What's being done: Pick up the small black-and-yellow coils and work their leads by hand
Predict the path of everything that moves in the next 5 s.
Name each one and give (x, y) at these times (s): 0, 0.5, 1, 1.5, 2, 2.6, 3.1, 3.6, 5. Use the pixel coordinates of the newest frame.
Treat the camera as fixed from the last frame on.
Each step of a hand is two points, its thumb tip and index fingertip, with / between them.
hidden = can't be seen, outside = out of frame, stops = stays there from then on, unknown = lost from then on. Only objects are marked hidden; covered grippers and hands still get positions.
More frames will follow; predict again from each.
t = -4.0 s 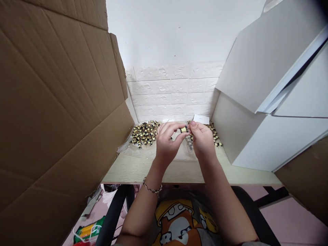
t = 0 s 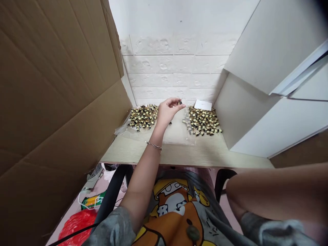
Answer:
small black-and-yellow coil: (179, 103) (179, 105) (176, 103) (178, 110) (179, 115) (185, 115) (185, 114) (182, 116) (175, 104)
left hand: (185, 106)/(181, 100) (185, 107)/(182, 101) (181, 105)/(177, 98) (184, 113)/(182, 103) (186, 119)/(184, 109) (184, 115)/(187, 111) (181, 114)/(189, 113) (180, 115)/(188, 115) (176, 107)/(177, 106)

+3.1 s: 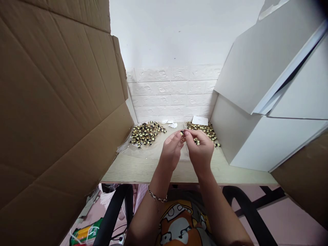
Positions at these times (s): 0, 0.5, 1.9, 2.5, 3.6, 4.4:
small black-and-yellow coil: (182, 133) (180, 134) (173, 125) (171, 129) (173, 135) (171, 125)
left hand: (179, 133)/(186, 131) (178, 133)/(185, 132) (174, 127)/(175, 126) (170, 132)/(170, 130) (172, 134)/(172, 144) (170, 127)/(171, 124)
right hand: (188, 133)/(184, 132) (184, 135)/(181, 133) (182, 129)/(179, 128) (179, 134)/(177, 135) (179, 134)/(176, 133) (180, 130)/(178, 132)

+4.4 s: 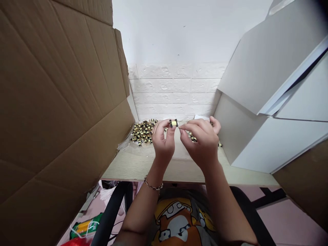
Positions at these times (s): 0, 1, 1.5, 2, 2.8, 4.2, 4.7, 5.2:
small black-and-yellow coil: (174, 123) (181, 129) (181, 129) (183, 127) (180, 128) (181, 130) (176, 132) (176, 134)
left hand: (173, 126)/(173, 122) (181, 129)/(183, 137) (180, 130)/(181, 137) (181, 127)/(184, 134) (181, 128)/(181, 137) (178, 130)/(183, 135) (175, 136)/(175, 135) (175, 137)/(174, 134)
right hand: (183, 129)/(181, 131) (189, 128)/(187, 128) (188, 130)/(186, 130) (190, 128)/(189, 129) (188, 130)/(186, 131) (189, 131)/(190, 139) (187, 132)/(186, 135) (186, 139)/(185, 140)

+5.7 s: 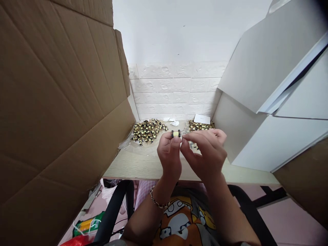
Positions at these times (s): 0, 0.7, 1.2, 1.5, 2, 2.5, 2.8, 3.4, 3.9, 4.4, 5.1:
small black-and-yellow coil: (176, 134) (174, 136) (175, 136) (175, 135) (175, 134) (174, 133) (173, 130) (177, 125) (180, 130) stops
right hand: (185, 138)/(185, 140) (183, 140)/(183, 143) (185, 136)/(183, 139) (185, 135)/(183, 139) (183, 134)/(181, 136) (178, 136)/(179, 139) (177, 133)/(178, 135) (186, 130)/(183, 132) (188, 131)/(186, 133) (187, 133)/(185, 133) (183, 134)/(182, 137)

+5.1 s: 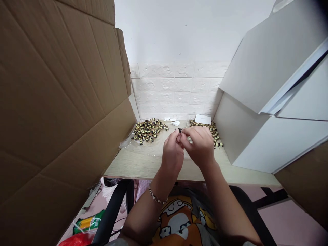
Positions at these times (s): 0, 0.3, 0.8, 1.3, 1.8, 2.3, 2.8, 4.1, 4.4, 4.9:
small black-and-yellow coil: (179, 131) (179, 130) (176, 135) (178, 135) (179, 135) (179, 136) (180, 138) (181, 137) stops
left hand: (177, 130)/(178, 138) (178, 130)/(179, 138) (175, 137)/(176, 134) (177, 137)/(179, 133) (178, 137)/(179, 133) (179, 138)/(181, 134) (180, 141)/(180, 143) (181, 139)/(182, 144) (179, 136)/(182, 142) (179, 136)/(183, 140)
right hand: (184, 134)/(183, 137) (183, 135)/(182, 138) (184, 145)/(182, 141) (196, 138)/(192, 124) (194, 138)/(193, 135) (192, 140)/(193, 134) (187, 145)/(189, 139) (187, 145)/(188, 141) (192, 145)/(187, 137) (183, 145)/(183, 136)

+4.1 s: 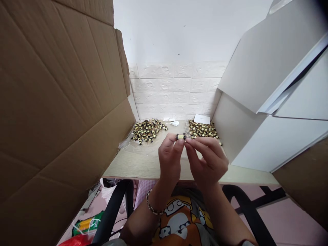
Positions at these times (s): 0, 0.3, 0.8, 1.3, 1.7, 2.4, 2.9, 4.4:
small black-and-yellow coil: (180, 137) (182, 135) (181, 135) (179, 133) (180, 125) (181, 111) (175, 119) (184, 128)
left hand: (180, 139)/(181, 143) (178, 135)/(182, 141) (178, 135)/(183, 140) (180, 134)/(180, 140) (180, 125)/(182, 127) (180, 114)/(183, 115) (175, 121)/(176, 118) (184, 131)/(187, 128)
right hand: (186, 145)/(187, 141) (191, 145)/(186, 136) (183, 145)/(183, 135) (182, 143)/(181, 135) (187, 136)/(184, 132) unknown

